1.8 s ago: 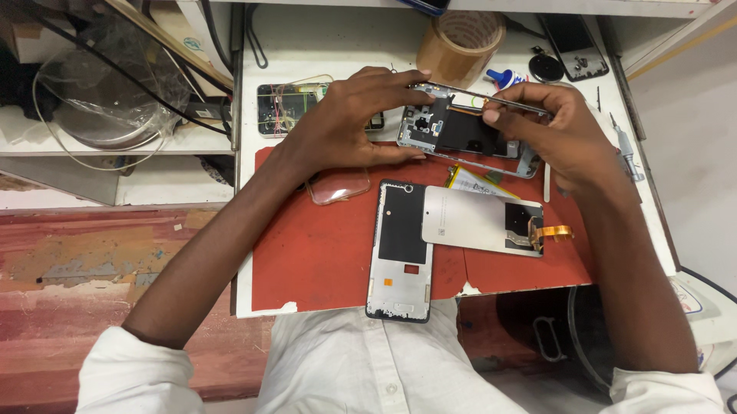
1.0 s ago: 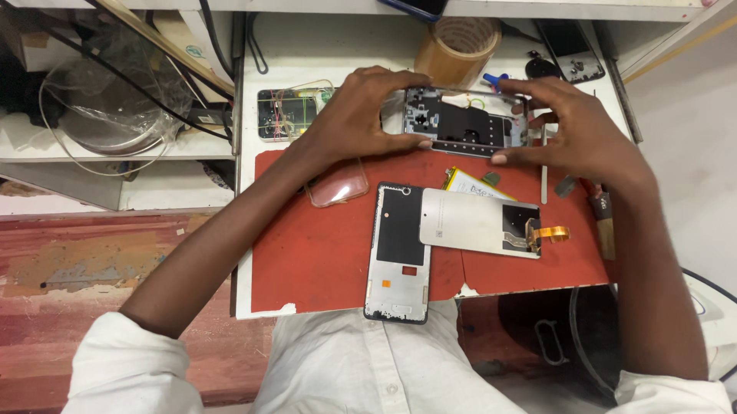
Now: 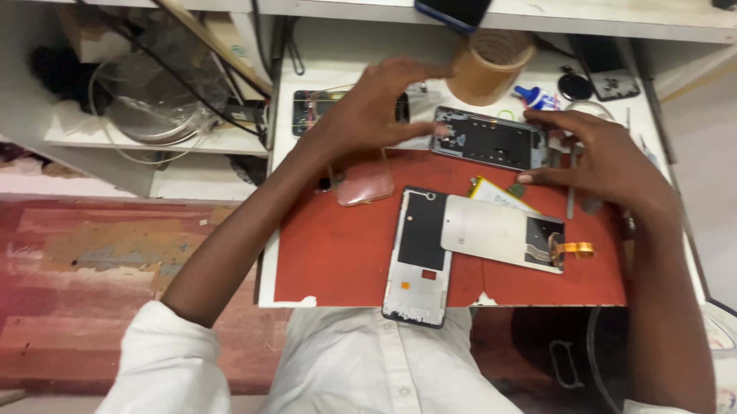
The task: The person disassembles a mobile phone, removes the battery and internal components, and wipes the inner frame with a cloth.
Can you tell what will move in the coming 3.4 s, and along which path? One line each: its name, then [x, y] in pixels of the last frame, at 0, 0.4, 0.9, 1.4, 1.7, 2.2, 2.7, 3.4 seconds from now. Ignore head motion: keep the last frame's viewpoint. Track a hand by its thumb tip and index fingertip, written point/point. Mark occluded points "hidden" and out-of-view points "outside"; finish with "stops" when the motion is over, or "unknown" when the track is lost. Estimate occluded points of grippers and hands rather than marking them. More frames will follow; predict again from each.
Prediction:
clear phone case: [358, 159] [358, 159] [337, 147] [362, 125] [367, 125] [372, 117] stops
black twin-ring camera lens cover: hidden [317, 183] [317, 183] [317, 183] [317, 183] [321, 185] [320, 191] [332, 186]
left hand: [441, 135]/[447, 71] [300, 180]/[292, 169] [306, 198]/[299, 187] [303, 198]/[296, 191] [300, 196]/[293, 187] [273, 186]/[275, 193] [295, 193]/[290, 186] [288, 192]/[290, 185]
right hand: [519, 186]/[524, 108] [488, 168]/[495, 119] [380, 208]/[379, 196] [394, 185]/[398, 167] [392, 184]/[401, 174] [341, 187]/[332, 173] [329, 197]/[334, 182] [523, 150]/[522, 129]

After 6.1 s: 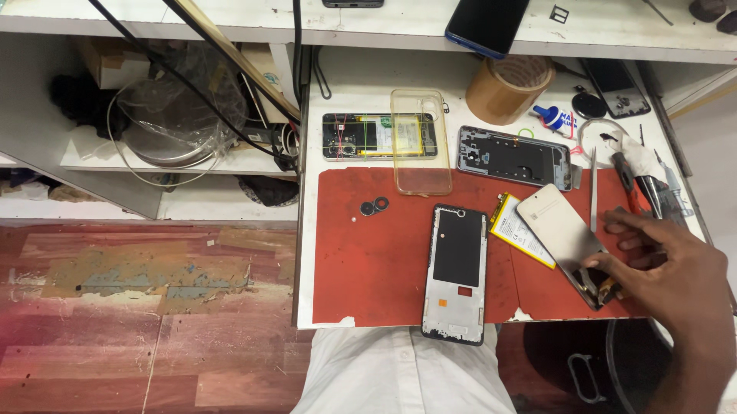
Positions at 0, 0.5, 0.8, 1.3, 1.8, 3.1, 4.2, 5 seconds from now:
silver display panel with orange flex cable: [567, 245] [571, 246] [569, 244] [559, 243] [557, 245] [538, 155] [506, 157] [506, 157]
yellow-edged battery with white label: [522, 231] [522, 231] [522, 231] [522, 231] [522, 231] [522, 231] [522, 231] [539, 194]
yellow Meetou box: hidden hidden hidden [318, 195] [365, 227] [361, 226] [381, 240] [381, 240]
black-screen phone with exposed circuit board: hidden hidden hidden [296, 189] [356, 215] [355, 217] [391, 227] [384, 230]
white battery with green sticker: hidden hidden hidden [299, 177] [363, 203] [364, 202] [404, 219] [396, 217]
right hand: [589, 258]/[615, 218] [595, 262]/[617, 219] [607, 255]/[614, 215] [539, 270]/[578, 211] [534, 274]/[546, 207] [542, 143]/[529, 117] [517, 237]/[525, 194] [539, 197]/[542, 173]

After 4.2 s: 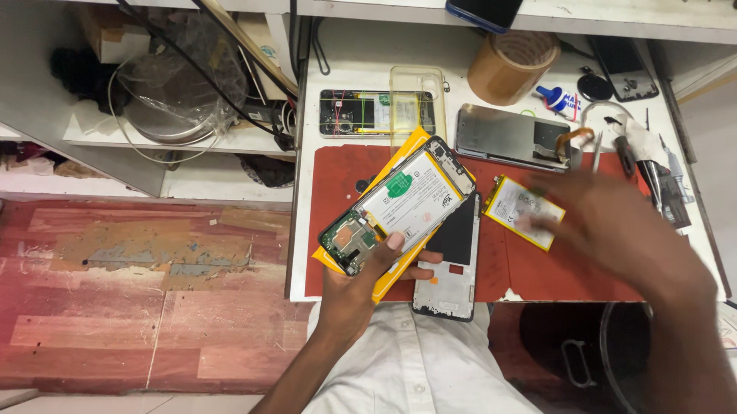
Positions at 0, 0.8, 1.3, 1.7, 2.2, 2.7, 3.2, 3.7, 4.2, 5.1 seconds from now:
yellow-edged battery with white label: [524, 213] [552, 176] [520, 135] [521, 136] [521, 136] hidden hidden hidden hidden hidden
silver phone midframe with black pad: [448, 255] [448, 255] [448, 255] [448, 255] [543, 205] [522, 133] [528, 139] stops
yellow Meetou box: [387, 219] [387, 219] [379, 219] [366, 215] [366, 218] [380, 222] [442, 248] [442, 232] [451, 227] [445, 245]
black-screen phone with exposed circuit board: [397, 206] [390, 209] [383, 207] [370, 204] [369, 206] [383, 210] [465, 231] [509, 214] [593, 191] [515, 213]
white battery with green sticker: [411, 198] [404, 196] [397, 195] [383, 191] [380, 194] [398, 197] [483, 231] [528, 213] hidden hidden
left hand: [397, 237]/[407, 211] [375, 230]/[402, 213] [371, 229]/[384, 204] [360, 227]/[374, 206] [358, 230]/[370, 208] [373, 232]/[385, 211] [429, 223]/[450, 224] [417, 204]/[454, 219] [445, 227]/[430, 189] [449, 232]/[440, 188]
right hand: [527, 222]/[537, 179] [552, 182]/[556, 157] [528, 129]/[538, 106] [450, 241]/[504, 189] [539, 259]/[560, 146] [534, 175]/[506, 88] [504, 284]/[471, 190] [536, 253]/[531, 176] [608, 247]/[566, 165] [578, 222]/[469, 238]

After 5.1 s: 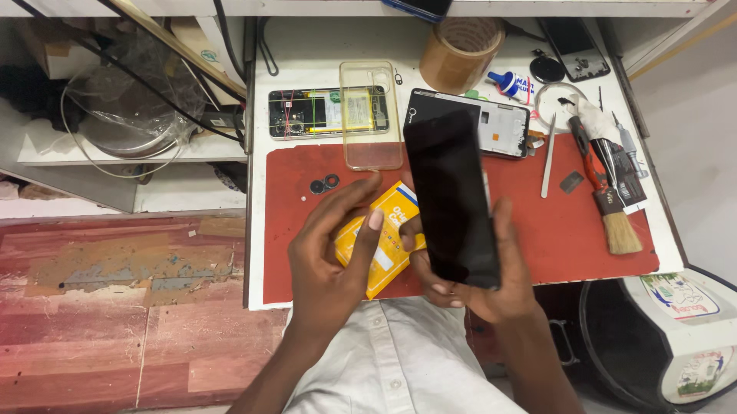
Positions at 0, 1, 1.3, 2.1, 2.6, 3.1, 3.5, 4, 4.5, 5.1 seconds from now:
yellow Meetou box: [386, 236] [403, 223] stops
black-screen phone with exposed circuit board: [453, 198] [385, 222] [391, 226] [372, 199] [384, 186] [348, 236] [317, 231] [348, 266] [370, 269] [402, 251]
white battery with green sticker: hidden [557, 198] [499, 201] [498, 207] stops
small thin metal pry blade: hidden hidden hidden hidden hidden hidden hidden [528, 142] [577, 131] [515, 225]
left hand: [385, 222]/[375, 180] [332, 187]/[390, 153] [356, 185]/[369, 126] [361, 179]/[326, 107] [404, 198]/[317, 114] [351, 200]/[332, 169] [292, 194]/[299, 156] [256, 209]/[339, 183] [274, 196]/[383, 191] [325, 281]/[445, 212]
right hand: [511, 201]/[412, 227] [542, 194]/[555, 155] [474, 214]/[492, 176] [413, 294]/[414, 237] [450, 262]/[422, 222] [569, 187]/[584, 175] [565, 194]/[576, 175] [530, 156]/[536, 128] [583, 136]/[592, 127] [515, 212]/[530, 207]

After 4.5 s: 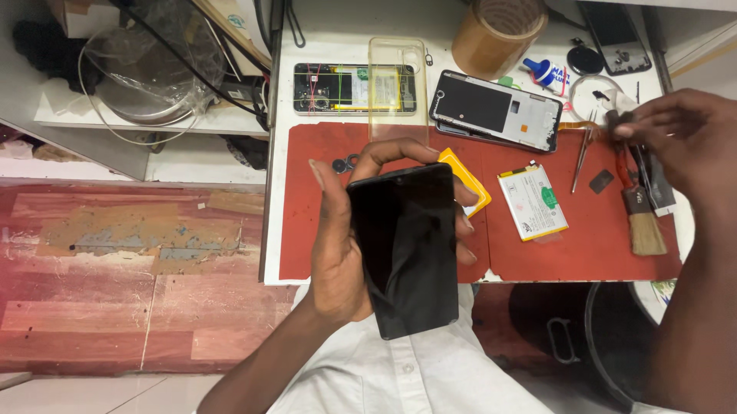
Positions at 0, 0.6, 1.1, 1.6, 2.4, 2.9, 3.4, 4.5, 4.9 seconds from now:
black-screen phone with exposed circuit board: [404, 251] [456, 234] [443, 265] [441, 263] [538, 221] [539, 229] [527, 244] [518, 230] [516, 230]
small thin metal pry blade: [620, 121] [565, 215] [558, 229] [525, 220] [613, 222] [587, 236] [558, 258] [525, 240] [517, 242]
left hand: [308, 166]/[423, 169] [384, 260]/[495, 196] [355, 229]/[487, 205] [342, 174]/[471, 192] [535, 199]/[541, 163] [561, 259]/[531, 203] [548, 277]/[526, 222] [521, 203]/[494, 189] [514, 212]/[504, 198]
right hand: [626, 126]/[638, 117] [566, 201]/[584, 197] [569, 223]/[578, 221] [538, 217]/[550, 217] [616, 223]/[631, 227] [597, 237]/[614, 242] [572, 258]/[598, 268] [539, 258]/[549, 237] [528, 265]/[541, 246]

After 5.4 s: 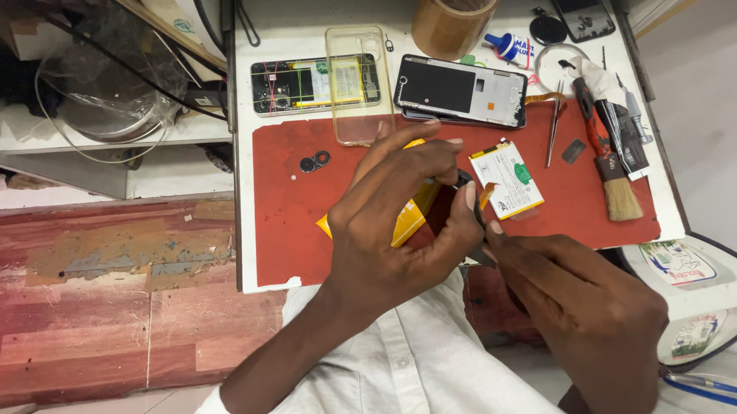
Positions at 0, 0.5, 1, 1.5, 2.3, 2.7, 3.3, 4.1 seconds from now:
black-screen phone with exposed circuit board: [469, 216] [463, 202] [462, 198] [461, 189] [467, 192] [464, 201] [453, 203] [468, 208]
small thin metal pry blade: [486, 230] [492, 226] [496, 230] [497, 233] [504, 245] [515, 212] [537, 173] [560, 157]
left hand: [468, 189]/[451, 168] [474, 173]/[445, 157] [480, 174]/[448, 155] [467, 161]/[439, 144] [456, 161]/[436, 147] [461, 189]/[446, 169] [452, 198]/[432, 180] [474, 185]/[458, 155]
right hand: [509, 262]/[504, 234] [510, 251]/[509, 232] [511, 252]/[515, 234] [513, 262]/[510, 238] [518, 255]/[527, 237] [529, 218]/[543, 201] [555, 177]/[565, 167] [489, 258]/[481, 167]

